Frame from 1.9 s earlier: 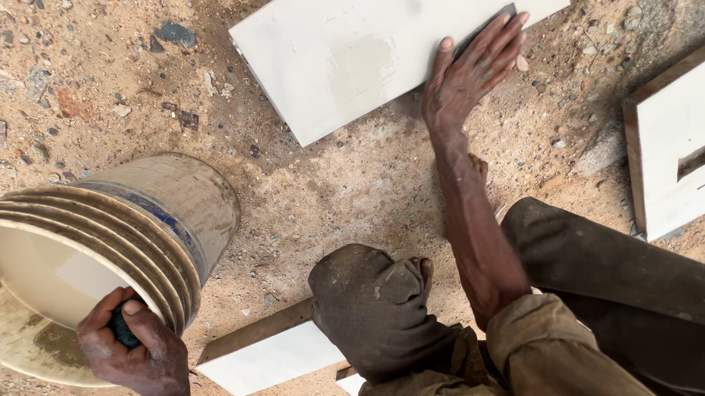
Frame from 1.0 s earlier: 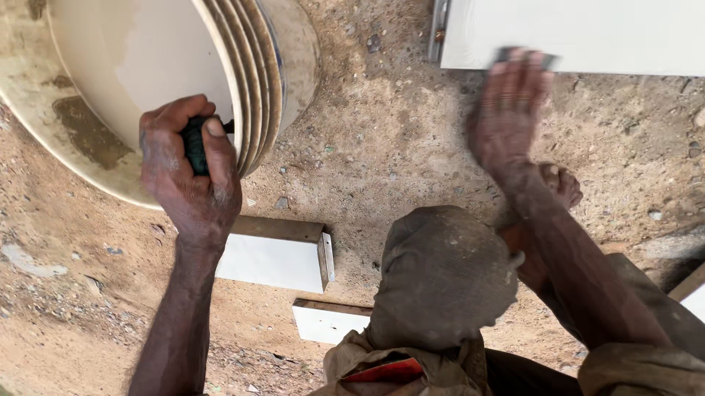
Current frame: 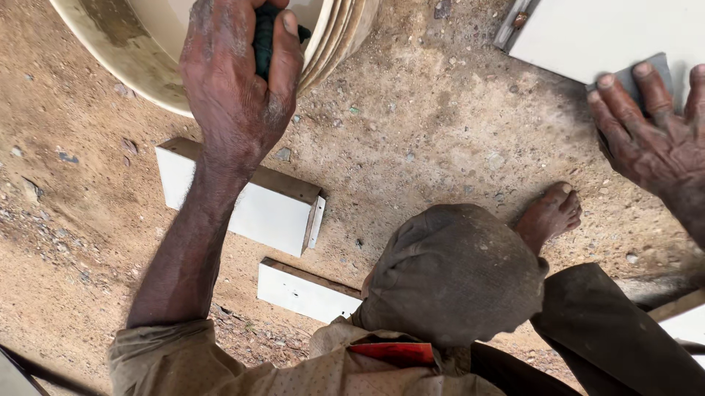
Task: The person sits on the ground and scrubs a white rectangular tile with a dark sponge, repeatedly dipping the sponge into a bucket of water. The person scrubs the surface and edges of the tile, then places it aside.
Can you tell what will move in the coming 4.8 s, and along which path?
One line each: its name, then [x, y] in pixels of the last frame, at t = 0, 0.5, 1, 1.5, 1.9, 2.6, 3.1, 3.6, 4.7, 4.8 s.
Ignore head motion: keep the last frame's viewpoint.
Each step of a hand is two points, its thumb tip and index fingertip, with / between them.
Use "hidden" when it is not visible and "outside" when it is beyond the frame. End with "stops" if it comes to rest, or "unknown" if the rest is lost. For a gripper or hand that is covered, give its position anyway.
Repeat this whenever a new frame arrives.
dark grey sandpaper sheet: [632, 86] [566, 56] [693, 92] outside hidden hidden hidden hidden [703, 139] [686, 139]
dark green cloth sponge: [267, 40] [275, 40] [284, 49] [229, 56] [228, 61] [239, 63] [257, 60] [253, 33] [268, 22] [268, 11]
left hand: [282, 12]/outside [285, 14]/outside [291, 28]/outside [247, 33]/[242, 24] [250, 40]/[244, 33] [254, 37]/[253, 23] [270, 38]/[269, 19] outside outside outside
right hand: [561, 132]/[558, 83] [537, 120]/[532, 72] [600, 110]/[685, 74] [655, 70]/outside outside outside outside [660, 121]/[664, 55] outside/[692, 97] outside/[704, 93]

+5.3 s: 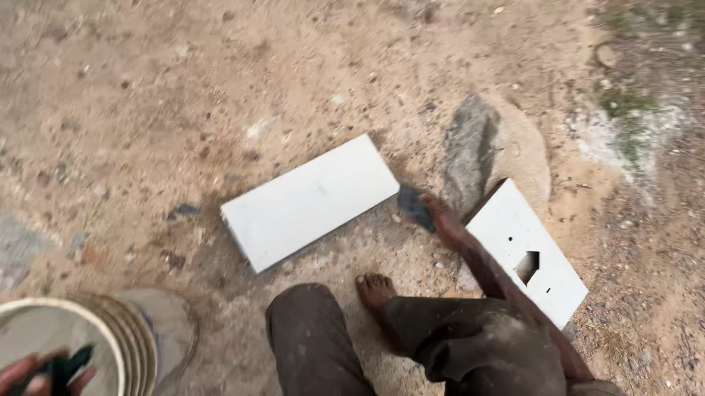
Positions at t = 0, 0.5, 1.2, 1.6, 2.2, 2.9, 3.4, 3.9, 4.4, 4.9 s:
dark grey sandpaper sheet: [415, 207] [429, 185] [444, 218] [449, 214] [457, 231] [420, 225] [352, 259] [339, 238] [274, 241] [289, 232]
dark green cloth sponge: [61, 369] [261, 244] [245, 226] [234, 215] [242, 244] [250, 277] [316, 305] [297, 348] [304, 339] [310, 331]
left hand: [88, 301]/[77, 293] [275, 240]/[244, 233] [355, 172]/[349, 153] [245, 205]/[216, 198] [409, 169]/[401, 146] [264, 287]/[249, 267] [302, 286]/[322, 288] [292, 331]/[304, 327] [302, 319]/[311, 317] [310, 314]/[317, 309]
right hand: [426, 193]/[411, 185] [449, 179]/[432, 171] [464, 213]/[446, 199] [465, 215]/[453, 205] [471, 221]/[456, 215] [432, 216]/[418, 211] [359, 255]/[351, 246] [341, 252]/[318, 236] [318, 242]/[288, 252] [314, 244]/[288, 259]

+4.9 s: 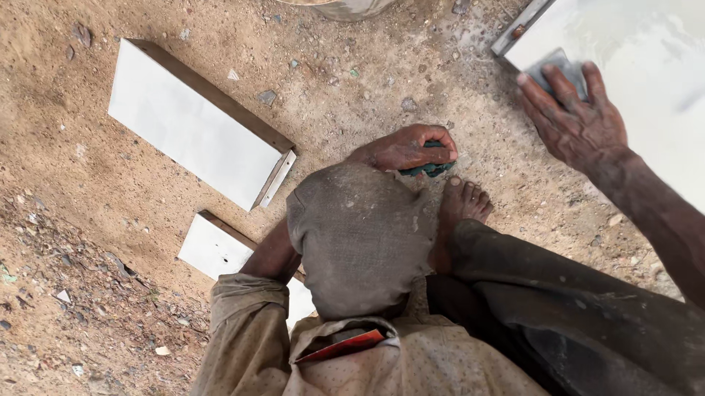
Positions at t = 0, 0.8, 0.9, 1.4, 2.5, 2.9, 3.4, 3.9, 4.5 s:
dark grey sandpaper sheet: [555, 77] [540, 31] [541, 31] [546, 30] outside outside [525, 40] [456, 115] [520, 75]
dark green cloth sponge: [430, 162] [427, 158] [420, 156] [420, 157] [423, 153] [426, 151] [427, 144] [386, 133] [511, 121]
left hand: [455, 158]/[455, 160] [452, 151]/[451, 152] [446, 150]/[445, 150] [443, 152]/[444, 151] [446, 146]/[445, 145] [448, 146]/[448, 144] [450, 135]/[449, 135] [415, 106]/[415, 118] [492, 62]/[501, 72]
right hand: [537, 121]/[507, 91] [512, 79]/[517, 20] [522, 51]/outside [515, 58]/outside [548, 6]/outside [544, 3]/outside [496, 102]/[488, 49] [477, 115]/[462, 85] [519, 135]/[533, 98]

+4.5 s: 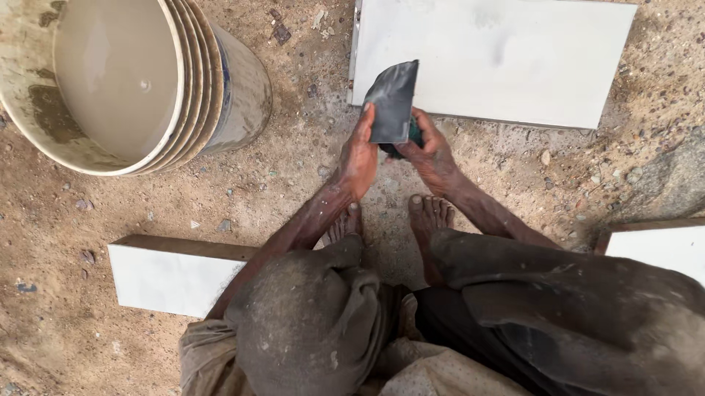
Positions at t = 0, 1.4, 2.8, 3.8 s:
dark grey sandpaper sheet: [391, 102] [390, 41] [381, 38] [341, 38]
dark green cloth sponge: [405, 136] [188, 45] outside [397, 60]
large white rectangular panel: [490, 59] outside [533, 35] [502, 67]
left hand: [358, 109]/[382, 106] [392, 23]/[430, 31] [394, 51]/[408, 58] [360, 67]/[369, 66]
right hand: [413, 144]/[413, 111] [212, 58]/[196, 37] outside [397, 114]/[387, 74]

